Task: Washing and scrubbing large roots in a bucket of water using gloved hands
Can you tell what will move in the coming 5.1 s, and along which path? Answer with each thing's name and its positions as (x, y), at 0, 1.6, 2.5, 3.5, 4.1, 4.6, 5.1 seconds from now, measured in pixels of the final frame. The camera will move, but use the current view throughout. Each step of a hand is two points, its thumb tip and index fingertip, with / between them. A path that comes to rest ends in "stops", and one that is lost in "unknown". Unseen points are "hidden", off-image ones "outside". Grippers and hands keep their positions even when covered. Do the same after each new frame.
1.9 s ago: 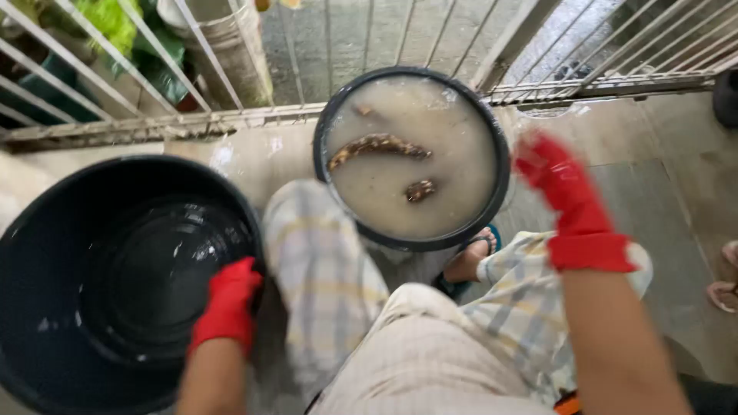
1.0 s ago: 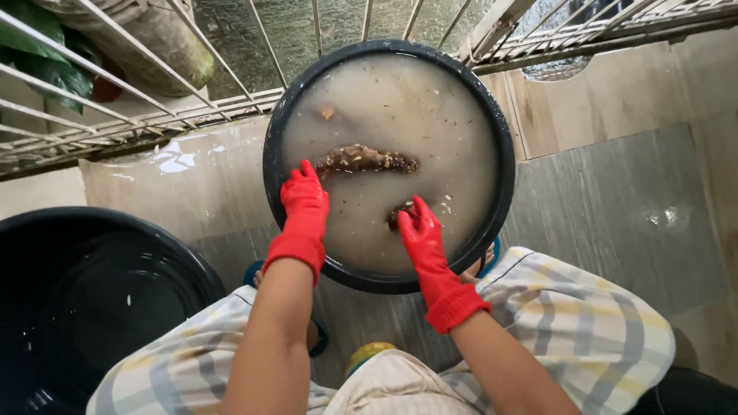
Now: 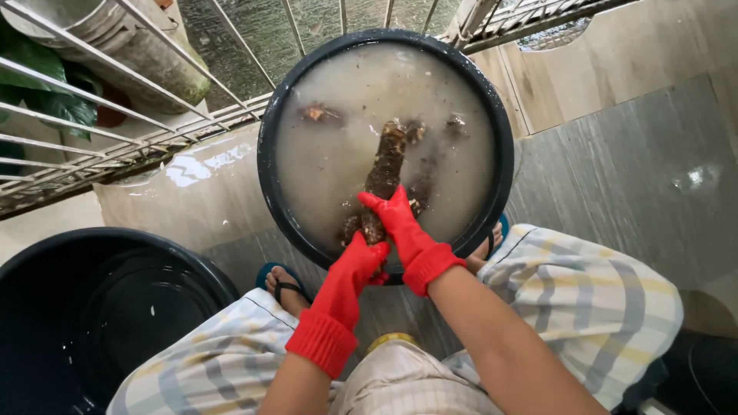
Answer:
long curved tapered brown root: (382, 181) (396, 195) (383, 204) (400, 209) (380, 213) (396, 219) (401, 160)
left hand: (391, 246)/(376, 237) (356, 189)/(358, 188) (346, 128)/(351, 137) (331, 183)/(330, 184) (368, 153)/(350, 151) (364, 189)/(349, 203) (384, 181)/(390, 201)
right hand: (355, 196)/(374, 181) (389, 198)/(411, 175) (375, 230)/(387, 185) (410, 195)/(408, 192) (367, 209)/(381, 183) (399, 208)/(389, 186) (403, 171)/(398, 182)

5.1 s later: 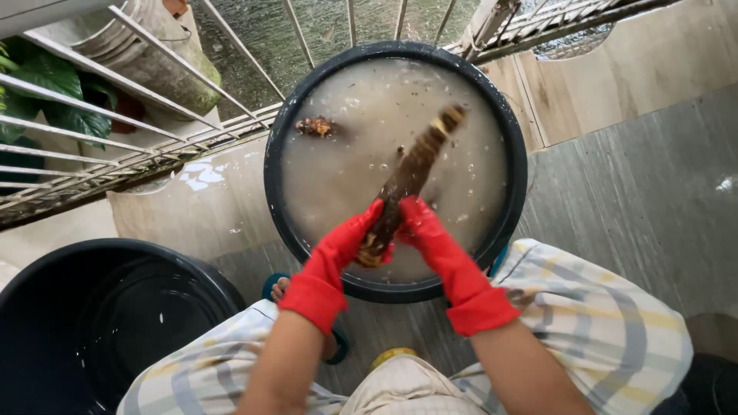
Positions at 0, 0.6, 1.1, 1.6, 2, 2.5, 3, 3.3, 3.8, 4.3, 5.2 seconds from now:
long curved tapered brown root: (406, 182) (395, 202) (374, 209) (372, 234) (378, 208) (392, 205) (384, 202) (376, 197) (389, 204) (383, 188) (402, 202)
left hand: (387, 205)/(394, 223) (349, 188)/(342, 185) (386, 177)/(356, 167) (345, 158)/(366, 163) (383, 201)/(370, 205) (357, 195)/(350, 189) (385, 181)/(353, 173) (417, 203)/(374, 177) (333, 180)/(323, 176) (395, 220)/(394, 200) (425, 237)/(393, 210)
right hand: (407, 194)/(404, 201) (372, 236)/(406, 206) (358, 260)/(381, 212) (395, 255)/(389, 249) (377, 235)/(399, 207) (370, 247)/(406, 209) (374, 256)/(404, 210) (366, 262)/(384, 219) (403, 227)/(390, 243) (408, 212)/(400, 215) (413, 238)/(414, 219)

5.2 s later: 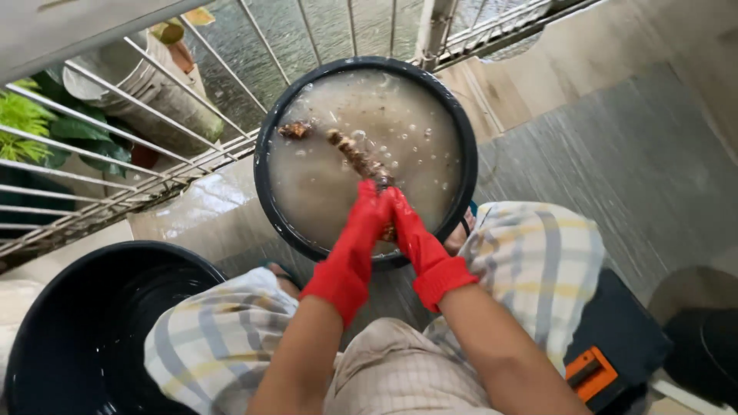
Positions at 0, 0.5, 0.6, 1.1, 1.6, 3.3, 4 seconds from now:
long curved tapered brown root: (370, 173) (356, 171) (355, 175) (342, 139) (336, 144) (353, 141) (341, 135)
left hand: (389, 195)/(364, 181) (374, 165)/(356, 170) (359, 147)/(353, 158) (346, 151)/(331, 146) (356, 180)/(320, 169) (312, 172)/(302, 159) (367, 176)/(334, 167)
right hand: (384, 203)/(386, 190) (366, 190)/(379, 177) (352, 187)/(369, 170) (349, 157)/(356, 146) (373, 147)/(370, 131) (357, 123)/(365, 133) (330, 126)/(347, 138)

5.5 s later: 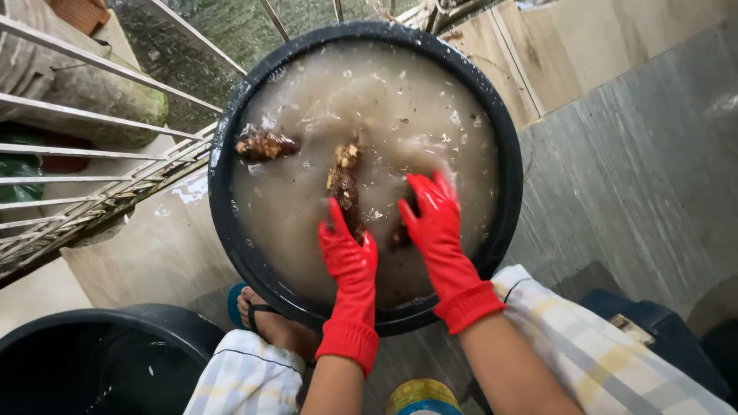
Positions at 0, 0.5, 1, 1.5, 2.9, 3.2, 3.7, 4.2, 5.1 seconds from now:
long curved tapered brown root: (344, 184) (345, 137) (310, 167) (253, 172) (166, 399) (163, 371) stops
thick straight dark brown root: hidden hidden hidden hidden (379, 217) (370, 217) (361, 190) (372, 187) (344, 218)
left hand: (364, 229)/(324, 197) (366, 211)/(323, 189) (322, 205)/(313, 219) (246, 222)/(218, 214) (186, 402)/outside (83, 339)/(55, 314) (367, 252)/(354, 230) (400, 168)/(344, 149) (352, 193)/(290, 177)
right hand: (401, 201)/(409, 175) (459, 196)/(467, 173) (390, 251)/(401, 211) (390, 254)/(402, 214) (353, 241)/(376, 217) (363, 261)/(371, 226) (359, 252)/(381, 204) (380, 221)/(374, 200) (343, 281)/(359, 218)

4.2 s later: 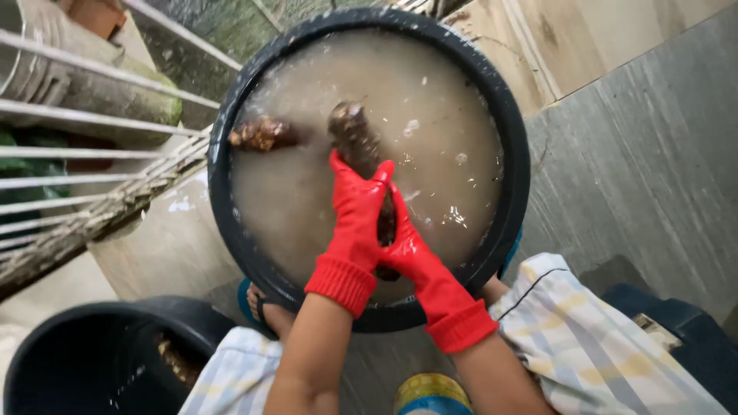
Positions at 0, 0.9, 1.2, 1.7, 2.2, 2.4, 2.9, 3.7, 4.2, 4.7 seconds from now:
thick straight dark brown root: (369, 184) (340, 216) (341, 235) (341, 235) (348, 228) (348, 231) (342, 233) (351, 224) (356, 234) (355, 237)
left hand: (397, 164)/(341, 145) (350, 190)/(287, 175) (325, 164)/(290, 161) (329, 167)/(286, 172) (339, 174)/(291, 166) (336, 153)/(300, 167) (309, 158)/(332, 175) (323, 157)/(284, 158) (346, 176)/(301, 158) (351, 189)/(342, 167)
right hand: (375, 221)/(373, 197) (339, 281)/(356, 216) (335, 280)/(352, 215) (334, 280)/(349, 221) (335, 280)/(355, 212) (349, 274)/(357, 213) (331, 271)/(347, 215) (355, 275)/(367, 213) (359, 280)/(370, 216) (349, 269)/(373, 215)

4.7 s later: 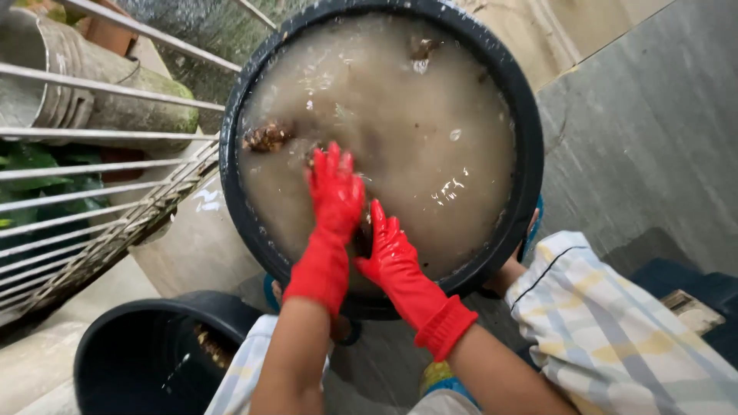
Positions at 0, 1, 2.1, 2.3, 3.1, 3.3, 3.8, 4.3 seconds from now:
thick straight dark brown root: (362, 225) (359, 200) (379, 221) (372, 206) (376, 202) (378, 204) (370, 188) (315, 230)
left hand: (355, 178)/(344, 157) (370, 205)/(339, 179) (360, 175)/(336, 155) (381, 202)/(342, 180) (378, 220)/(352, 199) (391, 219)/(359, 202) (387, 243)/(356, 216) (301, 261)/(306, 220)
right hand: (358, 257)/(378, 202) (371, 248)/(385, 205) (384, 221)/(373, 237) (394, 214)/(378, 231) (391, 231)/(381, 211) (400, 229)/(392, 213) (392, 203)/(388, 187) (383, 225)/(361, 176)

